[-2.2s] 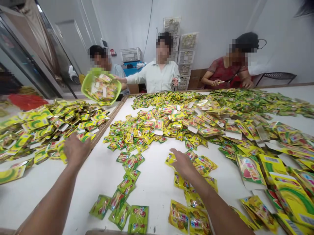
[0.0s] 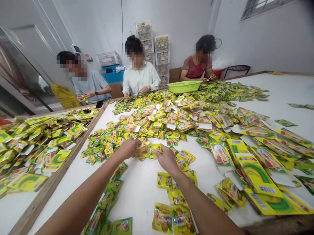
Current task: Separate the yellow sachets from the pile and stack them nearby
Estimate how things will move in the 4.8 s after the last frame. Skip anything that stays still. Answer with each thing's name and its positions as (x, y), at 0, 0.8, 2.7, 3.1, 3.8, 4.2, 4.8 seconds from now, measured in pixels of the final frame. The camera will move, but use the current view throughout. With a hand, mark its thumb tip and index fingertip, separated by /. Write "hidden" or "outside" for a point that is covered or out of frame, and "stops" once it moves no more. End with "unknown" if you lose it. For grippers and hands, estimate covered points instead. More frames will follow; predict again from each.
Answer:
small yellow watermelon-print box: (141, 151) (141, 169) hidden hidden hidden hidden hidden
small yellow watermelon-print box: hidden hidden hidden (122, 156) (117, 163) (124, 178) (126, 175)
yellow sachet: hidden hidden (142, 156) (142, 157) (145, 154) (147, 161) (141, 161)
left hand: (139, 152)/(140, 148) (142, 167)/(141, 163) (83, 156)/(73, 154) (123, 161)/(124, 155) (118, 160)/(118, 156) (127, 170)/(131, 169) (127, 167)/(131, 166)
right hand: (155, 150)/(156, 151) (149, 156)/(155, 158) (165, 130)/(162, 128) (129, 147)/(129, 154) (137, 151)/(139, 150) (144, 158)/(142, 156) (140, 149)/(143, 148)

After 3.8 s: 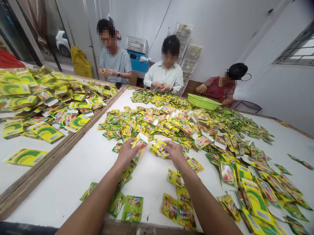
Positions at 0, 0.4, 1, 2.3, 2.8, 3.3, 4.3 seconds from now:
small yellow watermelon-print box: (139, 147) (145, 162) (145, 161) (148, 162) (146, 162) (147, 159) (61, 113)
small yellow watermelon-print box: hidden hidden hidden hidden (177, 158) (177, 158) (168, 156)
yellow sachet: (159, 148) (158, 155) (153, 153) hidden hidden hidden hidden
left hand: (143, 145)/(139, 141) (152, 157)/(151, 157) (150, 154)/(148, 154) (153, 158)/(152, 153) (151, 156)/(151, 151) (151, 153)/(151, 149) (91, 114)/(79, 112)
right hand: (161, 143)/(160, 143) (165, 152)/(161, 149) (160, 142)/(160, 143) (156, 154)/(157, 154) (155, 155)/(153, 155) (158, 151)/(159, 149) (170, 164)/(170, 152)

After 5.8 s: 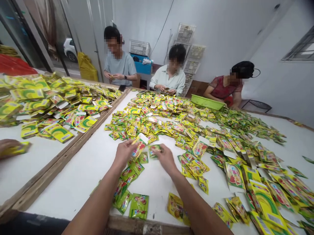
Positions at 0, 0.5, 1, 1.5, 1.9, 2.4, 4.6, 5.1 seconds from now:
small yellow watermelon-print box: (139, 146) (151, 161) (152, 163) (147, 157) (149, 158) (152, 158) hidden hidden
green sachet: (155, 151) (160, 154) (159, 158) (151, 150) hidden hidden hidden hidden
left hand: (141, 143)/(139, 143) (153, 154)/(151, 155) (155, 156)/(152, 155) (149, 150)/(144, 153) (152, 151)/(148, 151) (153, 151)/(151, 149) (159, 151)/(154, 151) (160, 153)/(154, 156)
right hand: (152, 149)/(154, 150) (159, 154)/(159, 155) (157, 158)/(158, 159) (158, 155)/(157, 147) (160, 147)/(162, 149) (159, 149)/(159, 148) (174, 149)/(170, 144) (171, 156)/(169, 157)

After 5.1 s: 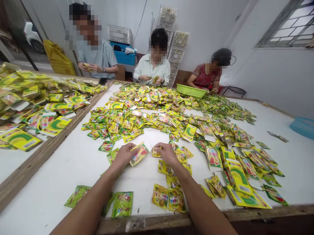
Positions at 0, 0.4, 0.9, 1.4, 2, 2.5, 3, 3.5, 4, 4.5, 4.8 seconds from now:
small yellow watermelon-print box: (139, 155) (142, 158) (143, 160) (144, 161) (143, 158) (142, 157) stops
green sachet: hidden hidden hidden hidden (171, 145) (163, 155) (155, 164) (158, 159) (154, 149) (152, 148) (146, 146)
left hand: (142, 147)/(138, 150) (146, 151)/(142, 154) (148, 155)/(146, 154) (149, 156)/(147, 154) (147, 152)/(144, 150) (146, 151)/(143, 149) (144, 148)/(140, 147) (143, 149)/(140, 148) (147, 151)/(146, 148) (147, 149)/(146, 146) (145, 148)/(143, 145)
right hand: (155, 148)/(154, 150) (155, 145)/(155, 144) (153, 148)/(153, 149) (152, 150)/(150, 150) (172, 144)/(172, 142) (167, 137)/(168, 142) (153, 163)/(157, 162) (156, 159)/(157, 153) (153, 148)/(154, 148) (153, 149)/(153, 149) (150, 148)/(149, 147)

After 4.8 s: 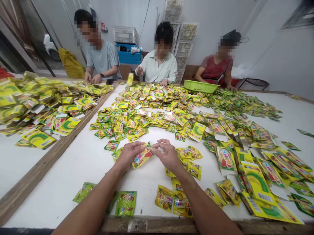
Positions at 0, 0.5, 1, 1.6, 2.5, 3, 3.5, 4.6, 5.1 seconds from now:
small yellow watermelon-print box: hidden hidden hidden (145, 156) (140, 156) (139, 153) (144, 159) (139, 154) (138, 153)
green sachet: hidden hidden hidden hidden (175, 141) (161, 137) (153, 153) (147, 145) (146, 143)
left hand: (147, 148)/(146, 145) (146, 152)/(145, 151) (99, 128)/(82, 121) (150, 152)/(147, 149) (145, 148)/(145, 146) (145, 147)/(144, 147) (149, 154)/(149, 155) (143, 147)/(142, 147) (143, 146)/(141, 146)
right hand: (153, 148)/(152, 147) (150, 145)/(154, 136) (186, 135)/(187, 128) (176, 139)/(177, 133) (174, 137)/(175, 140) (157, 138)/(160, 139) (155, 157)/(158, 157) (163, 141)/(158, 136) (165, 141)/(165, 140)

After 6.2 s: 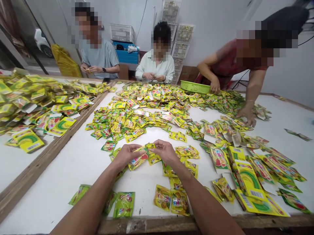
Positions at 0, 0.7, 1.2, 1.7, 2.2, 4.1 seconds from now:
small yellow watermelon-print box: (138, 159) (142, 161) (142, 155) (137, 157) (46, 127) hidden
bunch of flat yellow boxes: (249, 181) (249, 181) (249, 181) (249, 181) (249, 181) (188, 132)
left hand: (146, 153)/(147, 149) (149, 154)/(149, 149) (146, 150)/(145, 144) (144, 149)/(144, 147) (63, 125)/(53, 119) (191, 155)/(196, 146)
right hand: (149, 149)/(154, 148) (150, 149)/(150, 150) (152, 144)/(152, 146) (151, 140)/(145, 142) (145, 128)/(136, 120) unknown

